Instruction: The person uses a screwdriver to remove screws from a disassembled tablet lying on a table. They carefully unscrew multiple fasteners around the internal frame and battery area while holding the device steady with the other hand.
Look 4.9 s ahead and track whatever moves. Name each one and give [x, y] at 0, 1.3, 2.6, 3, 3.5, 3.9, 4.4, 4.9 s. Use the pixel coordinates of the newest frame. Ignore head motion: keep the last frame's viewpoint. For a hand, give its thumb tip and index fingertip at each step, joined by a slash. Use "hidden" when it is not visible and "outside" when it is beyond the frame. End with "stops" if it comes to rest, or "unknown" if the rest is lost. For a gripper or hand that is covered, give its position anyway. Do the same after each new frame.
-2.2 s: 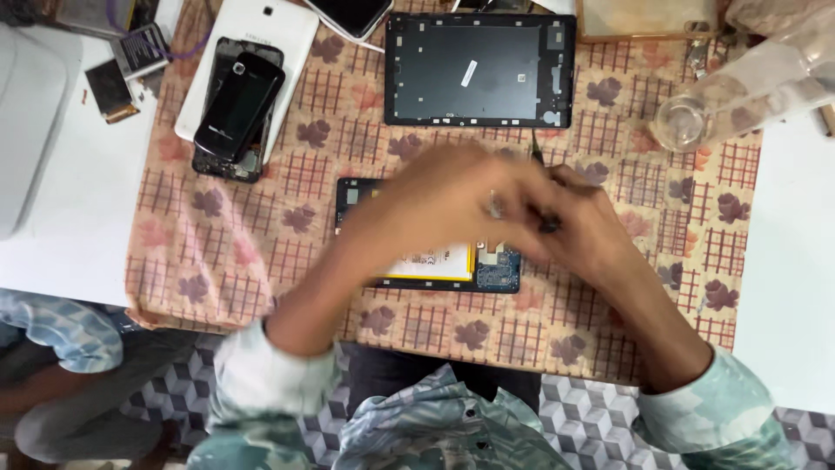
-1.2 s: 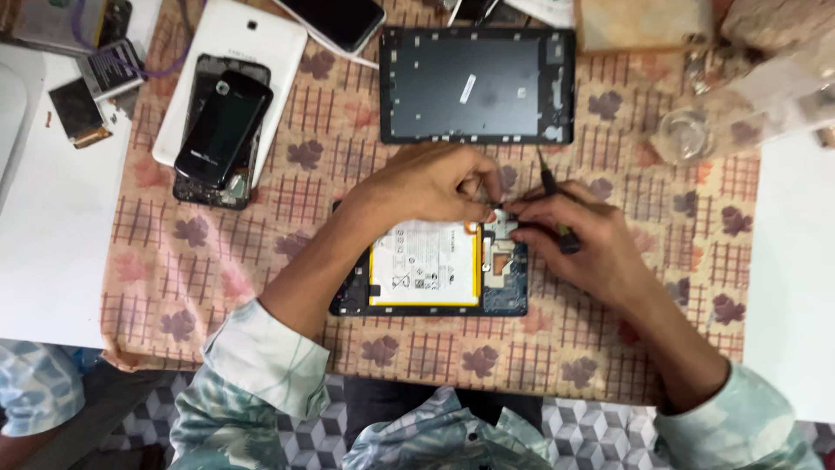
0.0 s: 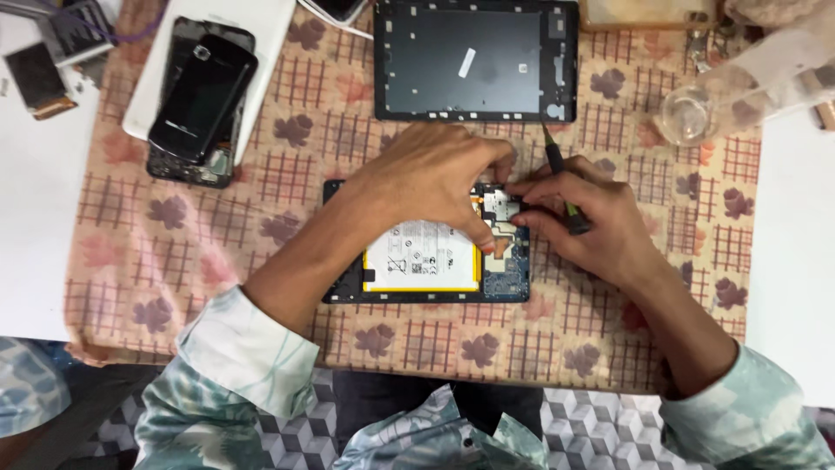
black and green screwdriver: [561, 176] [569, 169] [545, 137] [544, 137] [568, 130] [614, 148] [619, 143] [617, 142]
left hand: [479, 262]/[490, 182] [501, 203]/[497, 185] [511, 208]/[494, 178] [508, 207]/[493, 180] [512, 208]/[496, 179] [507, 207]/[497, 181] [506, 217]/[498, 178] [503, 218]/[494, 183]
right hand: [521, 223]/[524, 196] [530, 213]/[534, 183] [548, 153]/[535, 118] [543, 151]/[532, 116] [568, 133]/[551, 112] [640, 135]/[596, 153] [637, 128]/[599, 147] [635, 127]/[597, 146]

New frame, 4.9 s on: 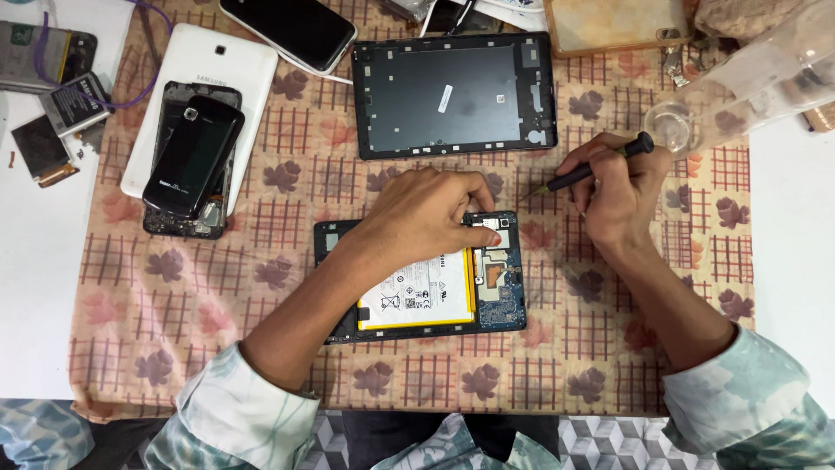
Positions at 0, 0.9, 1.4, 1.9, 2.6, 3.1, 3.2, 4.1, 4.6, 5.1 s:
black and green screwdriver: [590, 168] [573, 185] [568, 180] stops
left hand: [487, 250]/[477, 216] [486, 249]/[479, 216] [487, 249]/[482, 187] [485, 248]/[480, 191] [496, 246]/[486, 200] [487, 248]/[477, 216] stops
right hand: [605, 154]/[572, 174] [588, 181]/[549, 186] [581, 178]/[549, 186] [580, 178]/[542, 182] [590, 176]/[549, 182] [586, 177]/[549, 188] [586, 175]/[550, 187] [586, 168]/[550, 188] [586, 171]/[557, 190] [587, 157]/[585, 195]

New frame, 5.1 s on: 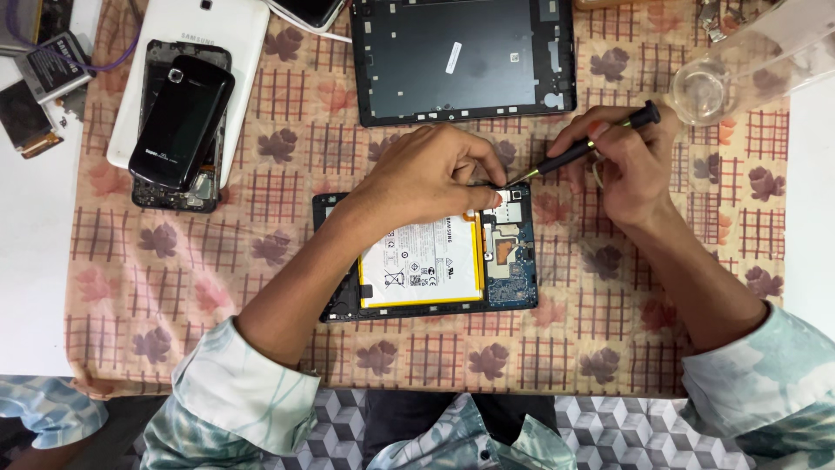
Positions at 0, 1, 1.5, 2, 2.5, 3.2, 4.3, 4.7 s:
black and green screwdriver: [584, 148] [584, 152] [586, 149] [582, 150] [582, 149] [569, 141] stops
right hand: [611, 121]/[606, 164] [597, 139]/[559, 156] [607, 138]/[569, 154] [600, 136]/[565, 155] [598, 134]/[563, 154] [521, 161]/[559, 100] [539, 147]/[602, 97] [530, 153]/[590, 100]

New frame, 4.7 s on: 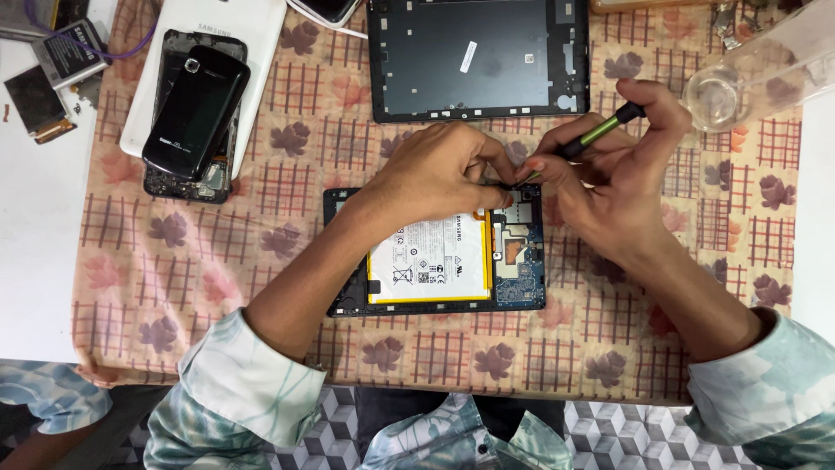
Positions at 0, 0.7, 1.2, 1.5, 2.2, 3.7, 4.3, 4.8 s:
black and green screwdriver: [582, 142] [546, 154] [544, 162] [544, 158] [553, 150] [546, 152] [548, 152] [549, 143]
right hand: [546, 153]/[611, 101] [534, 183]/[568, 122] [526, 178]/[538, 131] [530, 176]/[577, 124] [534, 177]/[601, 120] [521, 175]/[594, 107] [526, 170]/[562, 128] [528, 176]/[591, 117]

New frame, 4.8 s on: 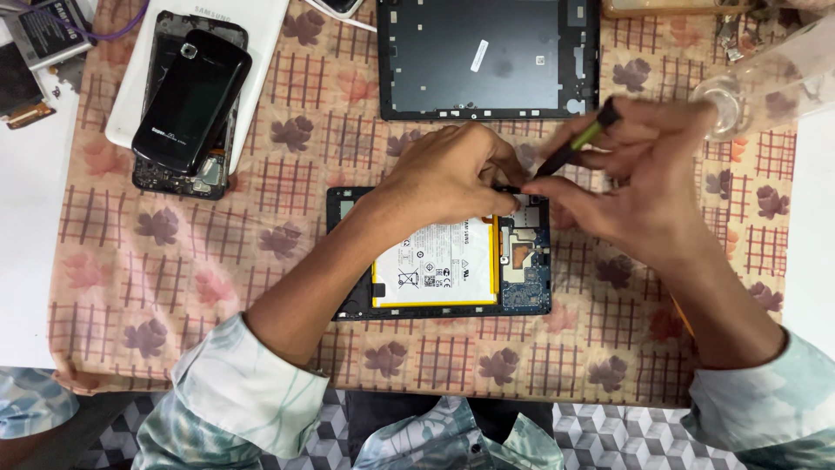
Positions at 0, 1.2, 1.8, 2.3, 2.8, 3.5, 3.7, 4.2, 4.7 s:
black and green screwdriver: [571, 145] [559, 153] [566, 152] [563, 160] [574, 149] [579, 154] [570, 156] [583, 144] [555, 160]
right hand: [545, 177]/[621, 121] [540, 164]/[602, 108] [565, 167]/[618, 119] [540, 173]/[578, 147] [557, 167]/[620, 103] [567, 170]/[634, 118] [556, 183]/[630, 126] [575, 163]/[634, 112] [533, 179]/[600, 129]

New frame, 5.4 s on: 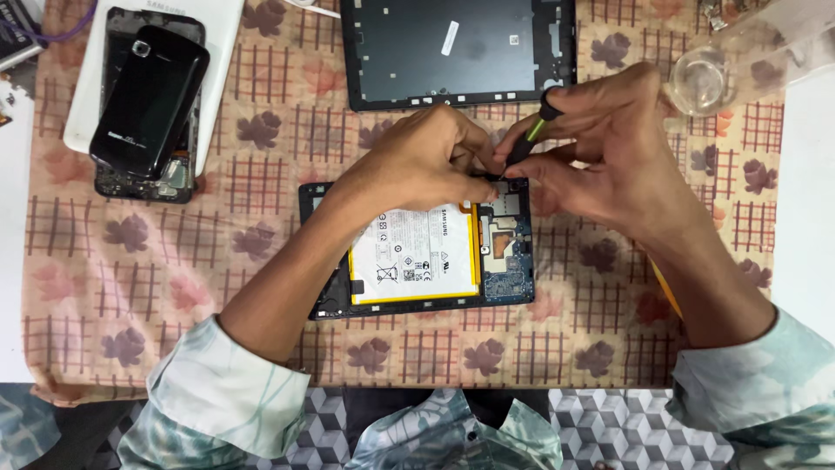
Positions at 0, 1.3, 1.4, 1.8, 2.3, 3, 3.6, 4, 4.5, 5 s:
black and green screwdriver: [527, 137] [578, 106] [586, 99] [577, 101] [566, 107] [527, 143] [526, 125] [537, 113] [598, 88] [532, 94]
left hand: [483, 203]/[484, 178] [475, 171]/[491, 169] [475, 170]/[490, 168] [479, 210]/[486, 170] [486, 211]/[490, 172] [481, 215]/[479, 173] [491, 216]/[489, 169] [485, 215]/[485, 170] [518, 207]/[474, 158] [522, 195]/[489, 133]
right hand: [520, 159]/[566, 102] [572, 99]/[638, 48] [584, 88]/[638, 40] [575, 90]/[634, 41] [553, 108]/[617, 55] [517, 159]/[555, 107] [519, 142]/[560, 78] [506, 130]/[588, 60] [587, 82]/[731, 19] [537, 104]/[542, 93]

